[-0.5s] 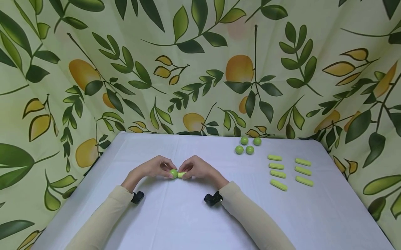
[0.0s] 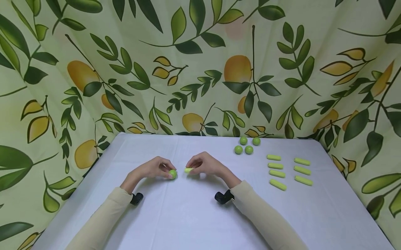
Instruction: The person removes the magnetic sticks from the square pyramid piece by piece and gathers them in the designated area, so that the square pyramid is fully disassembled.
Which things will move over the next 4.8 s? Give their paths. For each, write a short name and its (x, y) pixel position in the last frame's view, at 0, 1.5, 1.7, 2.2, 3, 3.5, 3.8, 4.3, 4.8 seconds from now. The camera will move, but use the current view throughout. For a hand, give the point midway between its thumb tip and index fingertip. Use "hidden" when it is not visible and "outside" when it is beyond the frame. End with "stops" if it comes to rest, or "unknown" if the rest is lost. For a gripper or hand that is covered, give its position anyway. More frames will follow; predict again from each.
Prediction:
light green magnetic stick: (190, 170) (248, 169) (257, 171) (277, 175) (301, 187) (302, 190) stops
left hand: (174, 176) (174, 176) (174, 176) (174, 176) (174, 176) (174, 176) (174, 176) (174, 175) (182, 174)
right hand: (189, 172) (249, 172) (259, 174) (280, 178) (304, 190) (305, 194) stops

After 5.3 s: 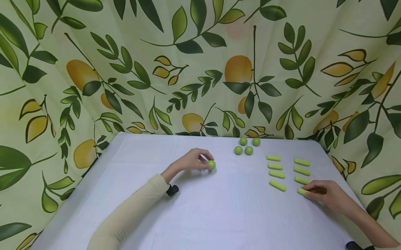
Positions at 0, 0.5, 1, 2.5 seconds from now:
green magnetic ball: (212, 165) (235, 159) (244, 157) (247, 160)
left hand: (214, 166) (238, 160) (247, 158) (245, 160)

